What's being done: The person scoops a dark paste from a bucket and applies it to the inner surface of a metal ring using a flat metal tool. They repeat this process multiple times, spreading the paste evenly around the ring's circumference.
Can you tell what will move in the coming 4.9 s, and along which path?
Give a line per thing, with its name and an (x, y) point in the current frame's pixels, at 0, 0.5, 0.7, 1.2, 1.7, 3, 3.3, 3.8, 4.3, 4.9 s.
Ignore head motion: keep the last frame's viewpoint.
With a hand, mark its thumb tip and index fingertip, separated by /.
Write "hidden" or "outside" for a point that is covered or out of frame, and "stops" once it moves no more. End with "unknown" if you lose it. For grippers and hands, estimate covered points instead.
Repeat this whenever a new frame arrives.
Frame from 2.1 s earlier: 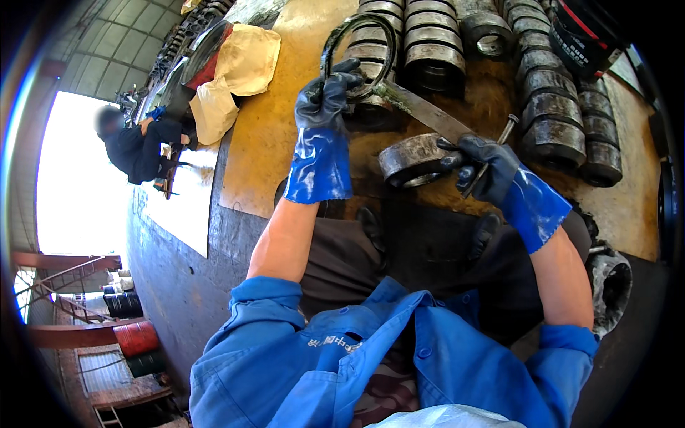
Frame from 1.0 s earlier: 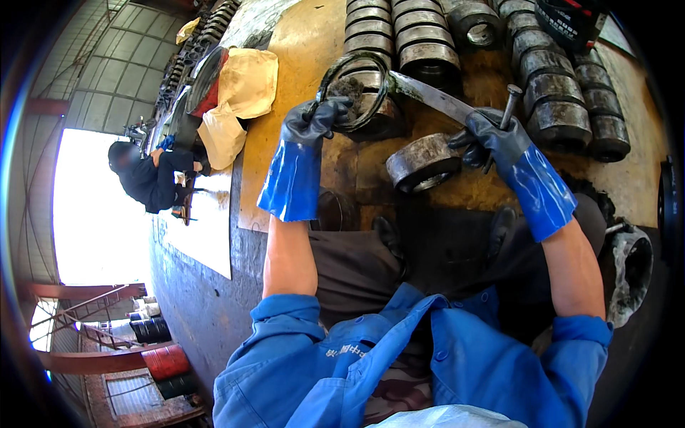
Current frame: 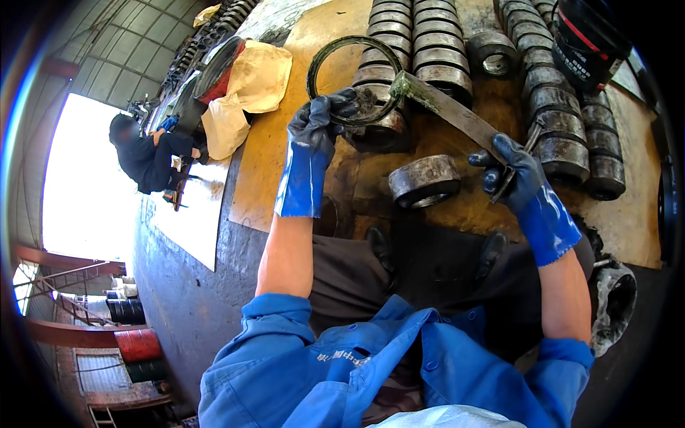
thin dark metal ring: (355, 80) (371, 96) (377, 105) (390, 123) (379, 114) (372, 126) (387, 123) (392, 123) (374, 114) (375, 107)
flat metal scraper with long bolt: (460, 118) (465, 114) (464, 116) (457, 133) (518, 99) (617, 272) (614, 274) (612, 282) (588, 312) (612, 268)
left hand: (321, 99)/(338, 101) (337, 104)/(352, 114) (341, 109)/(355, 121) (360, 122)/(371, 133) (360, 111)/(371, 119) (348, 119)/(355, 125) (360, 115)/(365, 122) (364, 113)/(370, 119) (351, 113)/(360, 116) (349, 114)/(363, 112)
right hand: (501, 136)/(483, 138) (506, 131)/(490, 134) (506, 134)/(491, 137) (496, 144)/(481, 148) (553, 130)/(533, 128) (605, 278)/(607, 281) (600, 275)/(600, 277) (600, 288)/(602, 290) (583, 324)/(586, 312) (607, 291)/(604, 276)

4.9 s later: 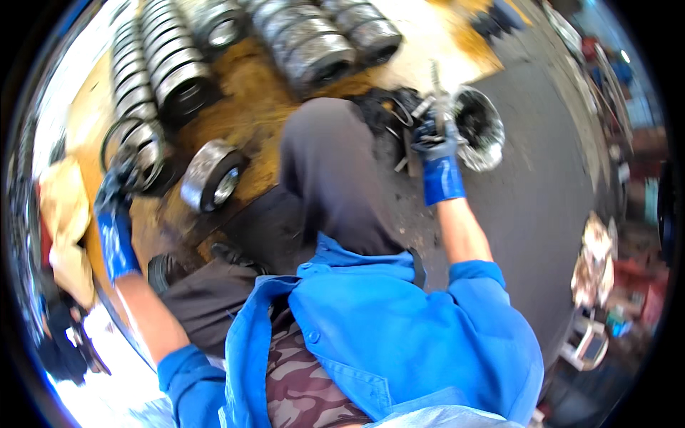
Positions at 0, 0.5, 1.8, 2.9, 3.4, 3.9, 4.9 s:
thin dark metal ring: (131, 152) (131, 141) (118, 134) (146, 163) (142, 157) (124, 138) (138, 140)
flat metal scraper with long bolt: (439, 102) (203, 47) (195, 108) (167, 133) (188, 118) (189, 139) (192, 104)
left hand: (115, 175)/(125, 164) (114, 163)/(125, 153) (107, 159)/(117, 151) (133, 164)/(143, 169) (130, 164)/(141, 168) (120, 157)/(130, 154) (125, 158)/(135, 157)
right hand: (451, 120)/(436, 113) (235, 30)/(214, 51) (222, 91)/(214, 110) (217, 132)/(188, 118) (222, 120)/(207, 110) (212, 136)/(210, 147) (214, 104)/(213, 105)

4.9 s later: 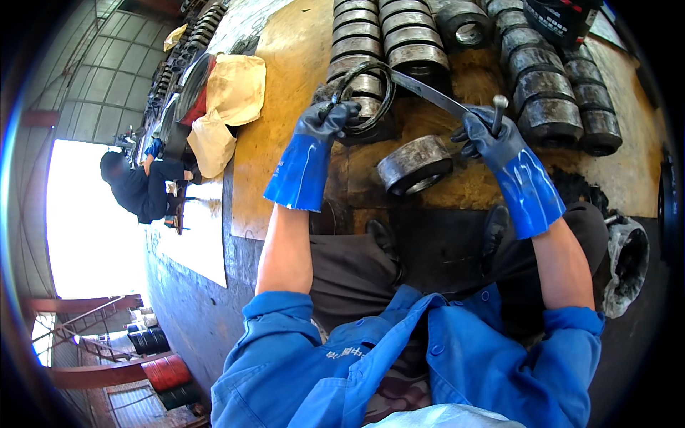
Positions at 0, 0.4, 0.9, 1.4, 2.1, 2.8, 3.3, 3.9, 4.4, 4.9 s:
thin dark metal ring: (364, 97) (310, 64) (307, 57) (321, 58) (367, 100) (332, 72) (356, 81) (368, 103) (365, 107) (396, 123)
flat metal scraper with long bolt: (441, 101) (414, 115) (411, 114) (429, 101) (440, 101) (445, 99) (448, 93) (443, 102) (439, 97) (434, 104)
left hand: (344, 107)/(352, 110) (297, 94)/(312, 86) (303, 95)/(312, 81) (299, 93)/(319, 85) (337, 111)/(352, 121) (310, 92)/(329, 90) (326, 96)/(345, 97) (352, 115)/(361, 120) (353, 117)/(362, 123) (382, 133)/(384, 132)
right hand: (466, 117)/(459, 114) (459, 125)/(440, 135) (454, 124)/(439, 131) (474, 116)/(456, 120) (487, 112)/(466, 117) (490, 116)/(471, 117) (489, 110)/(470, 113) (484, 114)/(465, 118) (480, 116)/(461, 120) (476, 113)/(457, 120)

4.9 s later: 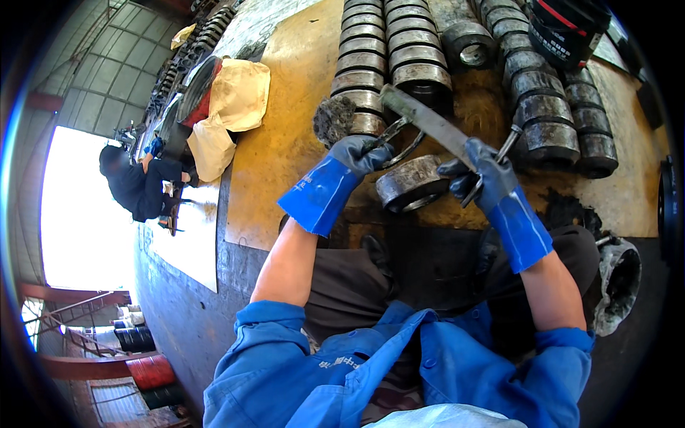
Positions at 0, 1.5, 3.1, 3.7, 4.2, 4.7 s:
thin dark metal ring: (398, 142) (454, 104) (397, 139) (399, 107) (351, 112) (355, 134)
flat metal scraper with long bolt: (437, 127) (470, 113) (407, 152) (415, 124) (426, 124) (424, 127)
left hand: (384, 152)/(386, 151) (361, 62)/(362, 57) (434, 107)/(420, 102) (385, 92)/(371, 86) (336, 104)/(329, 116) (339, 126)/(344, 132)
right hand: (478, 138)/(458, 143) (485, 123)/(466, 124) (424, 168)/(419, 150) (436, 143)/(435, 134) (457, 148)/(455, 142) (451, 146)/(447, 141)

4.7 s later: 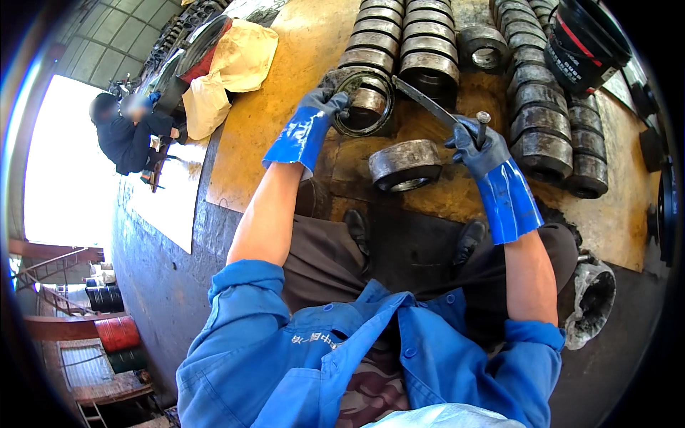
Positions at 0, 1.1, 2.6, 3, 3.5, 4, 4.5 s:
thin dark metal ring: (362, 103) (347, 97) (348, 103) (356, 94) (354, 66) (360, 80) (381, 115)
flat metal scraper with long bolt: (432, 107) (648, 205) (576, 304) (548, 300) (601, 74) (428, 107) (419, 113)
left hand: (348, 92)/(351, 100) (328, 87)/(331, 91) (328, 93)/(330, 95) (331, 106)/(346, 96) (330, 74)/(345, 77) (338, 80)/(348, 86) (366, 107)/(368, 113)
right hand: (456, 129)/(452, 124) (647, 227)/(641, 218) (571, 316)/(573, 306) (537, 319)/(536, 309) (620, 132)/(600, 114) (465, 110)/(451, 120) (446, 123)/(440, 122)

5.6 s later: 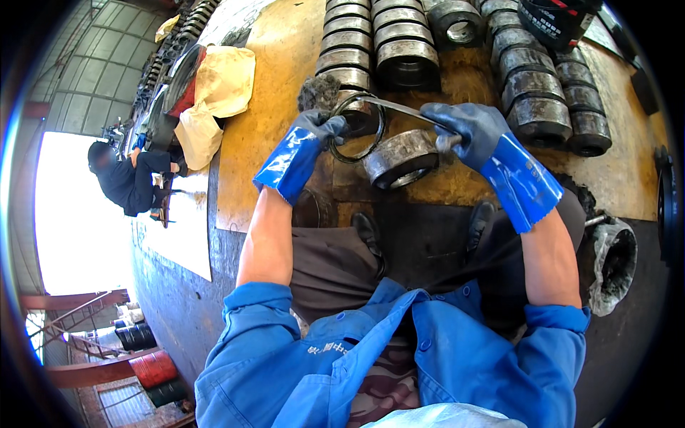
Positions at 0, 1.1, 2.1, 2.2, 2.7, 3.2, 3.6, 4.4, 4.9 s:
thin dark metal ring: (356, 127) (318, 58) (344, 124) (343, 119) (355, 103) (353, 93) (345, 86) (353, 103) (346, 94)
flat metal scraper with long bolt: (407, 110) (400, 105) (375, 123) (374, 113) (428, 91) (438, 76) (419, 77) (414, 93) (428, 88)
left hand: (344, 121)/(344, 127) (303, 87)/(313, 83) (332, 125)/(332, 128) (332, 122)/(334, 124) (339, 112)/(344, 114) (335, 100)/(343, 102) (322, 94)/(335, 96) (325, 104)/(338, 110) (322, 100)/(335, 105)
right hand: (441, 134)/(429, 112) (436, 115)/(418, 123) (420, 149)/(400, 129) (433, 137)/(411, 120) (454, 98)/(440, 99) (462, 88)/(445, 87) (460, 89)/(442, 92) (452, 100)/(438, 106) (468, 97)/(454, 101)

